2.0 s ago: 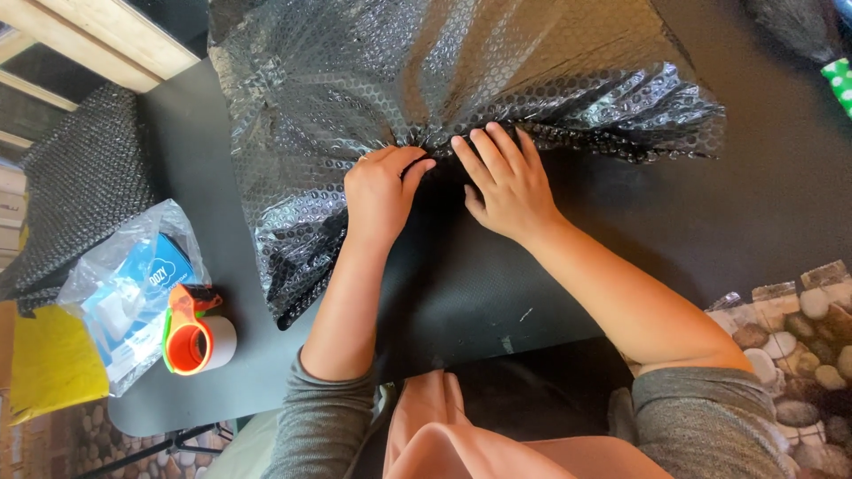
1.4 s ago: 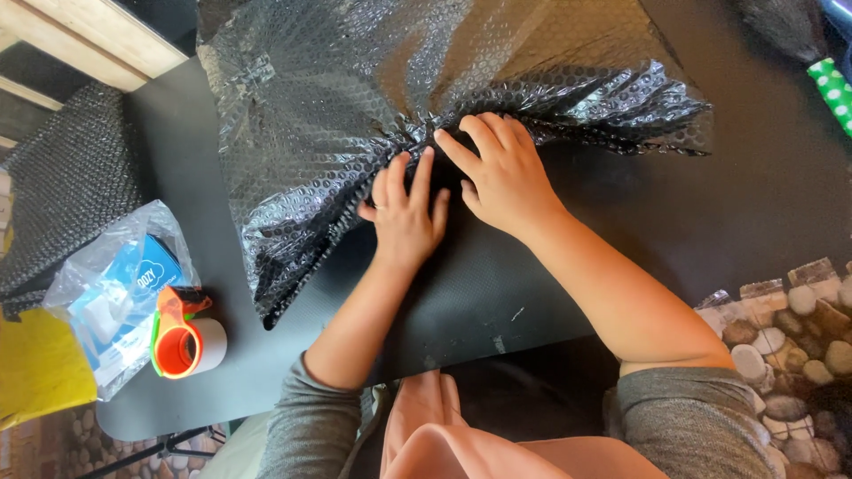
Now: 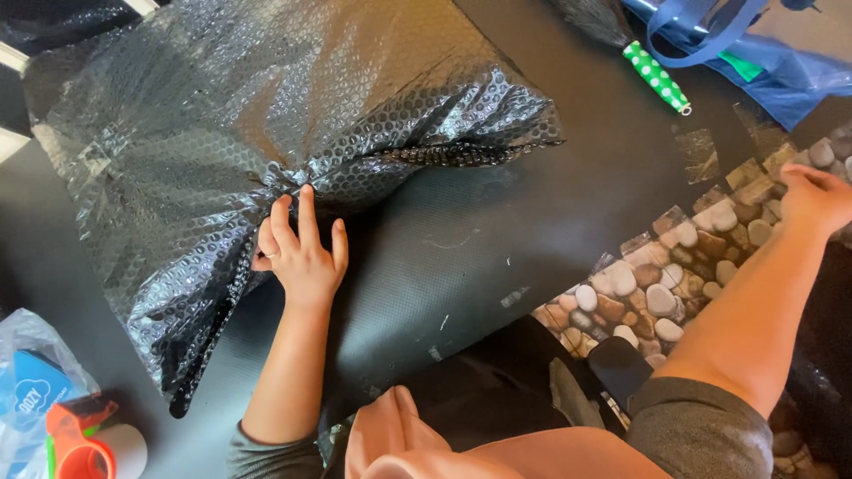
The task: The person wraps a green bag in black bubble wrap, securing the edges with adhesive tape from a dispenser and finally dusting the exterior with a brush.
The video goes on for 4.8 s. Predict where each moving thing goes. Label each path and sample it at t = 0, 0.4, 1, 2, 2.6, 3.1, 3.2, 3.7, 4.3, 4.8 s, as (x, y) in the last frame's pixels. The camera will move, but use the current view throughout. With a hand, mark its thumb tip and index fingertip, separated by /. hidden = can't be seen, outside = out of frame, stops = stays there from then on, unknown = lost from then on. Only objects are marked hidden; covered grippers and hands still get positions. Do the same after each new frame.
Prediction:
black bubble-wrapped package: (280, 140) (269, 132) (254, 124) (248, 122) (268, 120) (293, 119) (287, 124) (284, 123) (267, 119) (275, 123)
piece of clear tape: (785, 162) (712, 110) (292, 197) (279, 188) (324, 174) stops
left hand: (336, 220)/(307, 191) (330, 223)/(303, 195) (311, 229)/(285, 219) (291, 263)/(264, 242) (195, 336)/(175, 331) (235, 382)/(237, 380) (249, 381)/(241, 374) (291, 332)/(274, 299) (240, 317)/(202, 314) (196, 314)/(182, 308)
right hand: (791, 168)/(790, 165) (697, 105)/(694, 108) (312, 198)/(308, 184) (299, 207)/(281, 191) (244, 326)/(211, 327) (299, 319)/(300, 322) (305, 318)/(306, 319) (296, 333)/(306, 336) (190, 312)/(200, 312) (271, 247)/(269, 242)

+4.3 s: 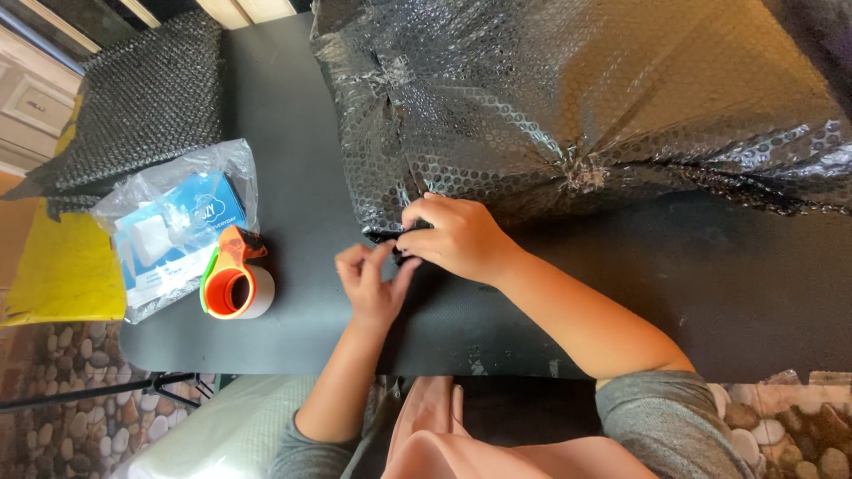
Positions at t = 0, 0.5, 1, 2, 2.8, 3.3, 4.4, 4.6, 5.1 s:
black bubble-wrapped package: (559, 106) (560, 113) (549, 120) (560, 122) (543, 122) (540, 119) (497, 126) (485, 130) (475, 150)
piece of clear tape: hidden hidden outside (827, 270) (397, 227) (380, 231) hidden hidden hidden
left hand: (414, 260)/(389, 241) (393, 239)/(385, 229) (398, 241)/(392, 227) (388, 242)/(386, 235) (380, 240)/(382, 231) (384, 243)/(384, 234) (324, 234)/(308, 187) (376, 252)/(340, 193) (540, 328)/(554, 321)
right hand: (401, 238)/(407, 241) (531, 225)/(531, 219) outside (752, 281)/(774, 273) (408, 231)/(410, 213) (403, 240)/(383, 227) (731, 293)/(764, 274) (629, 302)/(658, 283) (622, 370)/(608, 362)

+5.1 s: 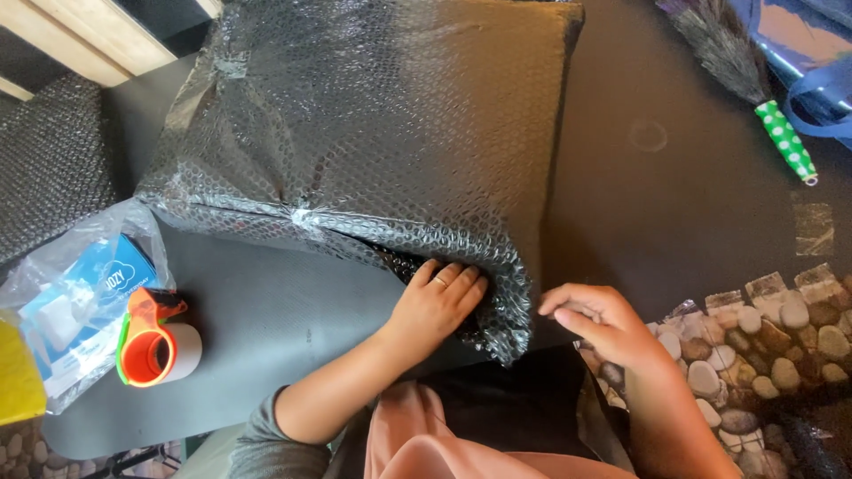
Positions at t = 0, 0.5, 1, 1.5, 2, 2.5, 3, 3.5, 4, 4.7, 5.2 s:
black bubble-wrapped package: (373, 140) (373, 134) (371, 137) (375, 128) (382, 136) (384, 139) (392, 127) (383, 127) (354, 129) stops
piece of clear tape: (815, 281) (815, 281) (815, 281) (815, 281) (815, 281) (815, 281) (815, 281) outside (703, 259) (457, 253) hidden
left hand: (473, 293)/(484, 283) (447, 317)/(446, 318) (472, 291)/(469, 291) (464, 288)/(461, 284) (474, 280)/(437, 268) (499, 317)/(499, 286) (532, 325)/(522, 282) (539, 332)/(534, 286) (534, 332)/(530, 293) (520, 322)/(511, 303) (526, 328)/(519, 305)
right hand: (551, 312)/(539, 309) (497, 305)/(476, 271) (485, 295)/(476, 280) (461, 302)/(468, 284) (480, 283)/(483, 279) (499, 267)/(523, 251) outside (814, 277)/(817, 281) (708, 256)/(711, 255) (460, 248)/(464, 247) (454, 260)/(460, 244)

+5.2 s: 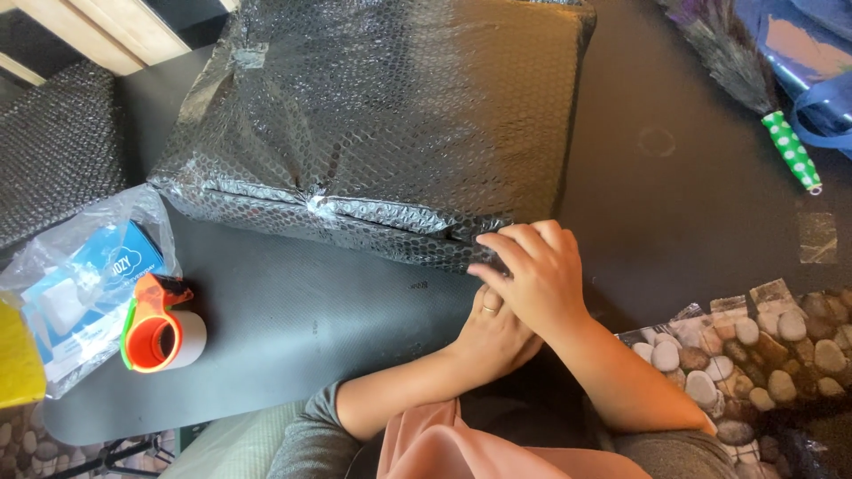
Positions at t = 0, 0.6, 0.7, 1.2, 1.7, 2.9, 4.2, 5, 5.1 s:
black bubble-wrapped package: (383, 126) (389, 140) (383, 143) (346, 143) (360, 150) (374, 164) (374, 176) (390, 181) (389, 182)
left hand: (542, 327)/(536, 304) (446, 343)/(441, 311) (446, 353)/(425, 308) (428, 345)/(358, 314) (365, 326)/(329, 307) (367, 303)/(361, 246) (392, 301)/(396, 298) (395, 270)/(402, 270) (397, 273)/(401, 272)
right hand: (475, 256)/(482, 239) (541, 211)/(566, 175) (509, 239)/(540, 199) (545, 93)/(559, 74) (520, 147)/(550, 141) (471, 306)/(454, 281) (566, 168)/(559, 120) (444, 265)/(441, 258) (436, 252)/(432, 241)

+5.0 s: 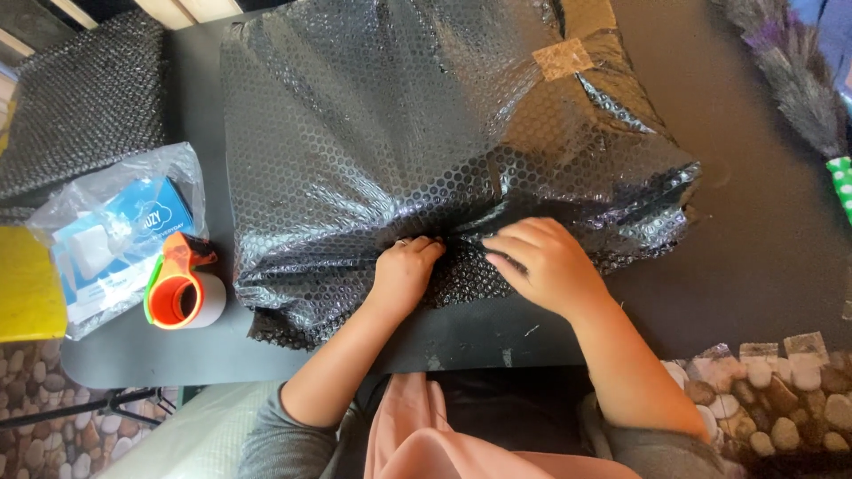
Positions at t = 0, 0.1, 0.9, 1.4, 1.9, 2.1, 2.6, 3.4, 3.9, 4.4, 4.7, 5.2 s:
black bubble-wrapped package: (446, 160) (445, 160) (419, 150) (413, 151) (419, 153) (421, 155) (423, 144) (433, 150) (435, 148) (438, 149) (442, 149) (430, 159)
piece of clear tape: (805, 349) (805, 349) (805, 349) (805, 349) (805, 349) (805, 349) (805, 349) (805, 349) (805, 349) (805, 349) (805, 349) (835, 363)
left hand: (433, 250)/(440, 251) (435, 253)/(438, 253) (431, 270)/(425, 272) (403, 261)/(399, 261) (414, 254)/(405, 259) (406, 244)/(404, 251) (408, 240)/(406, 237) (407, 227)/(410, 213) (371, 244)/(367, 240) (419, 270)/(416, 245) (434, 265)/(416, 228) (448, 268)/(422, 226)
right hand: (492, 251)/(488, 244) (484, 237)/(480, 226) (468, 298)/(464, 227) (462, 290)/(451, 244) (482, 293)/(464, 250) (495, 283)/(476, 252) (499, 217)/(496, 207) (433, 263)/(415, 228) (435, 265)/(409, 226) (436, 265)/(410, 223) (484, 255)/(484, 207) outside

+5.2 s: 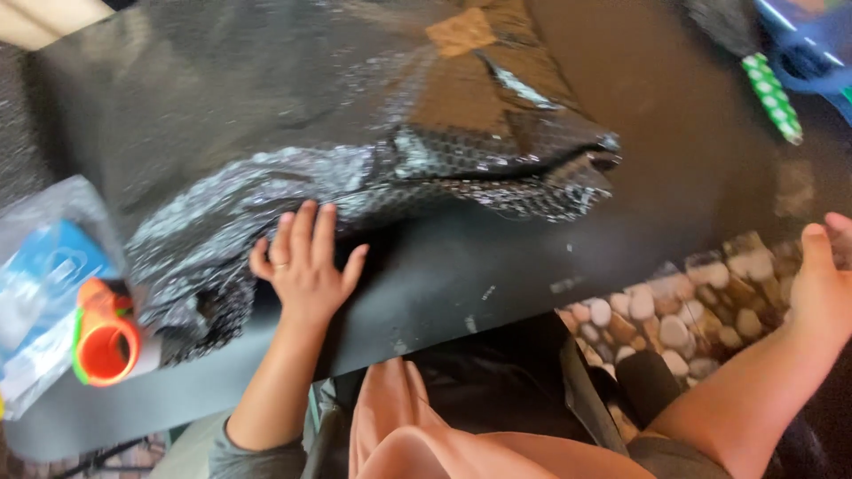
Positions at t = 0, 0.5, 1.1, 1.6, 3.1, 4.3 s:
black bubble-wrapped package: (313, 133) (337, 120) (313, 131) (322, 119) (329, 93) (328, 98)
piece of clear tape: (741, 249) (770, 250) (657, 209) (318, 215) (364, 134) (364, 134)
left hand: (366, 245)/(326, 207) (368, 239)/(323, 206) (365, 239)/(326, 209) (355, 239)/(319, 208) (305, 345)/(286, 318) (301, 326)/(278, 315)
right hand: (811, 229)/(821, 217) (764, 249)/(760, 257) (688, 216)/(685, 216) (340, 203)/(338, 194) (331, 245)/(307, 242) (328, 286)/(321, 286)

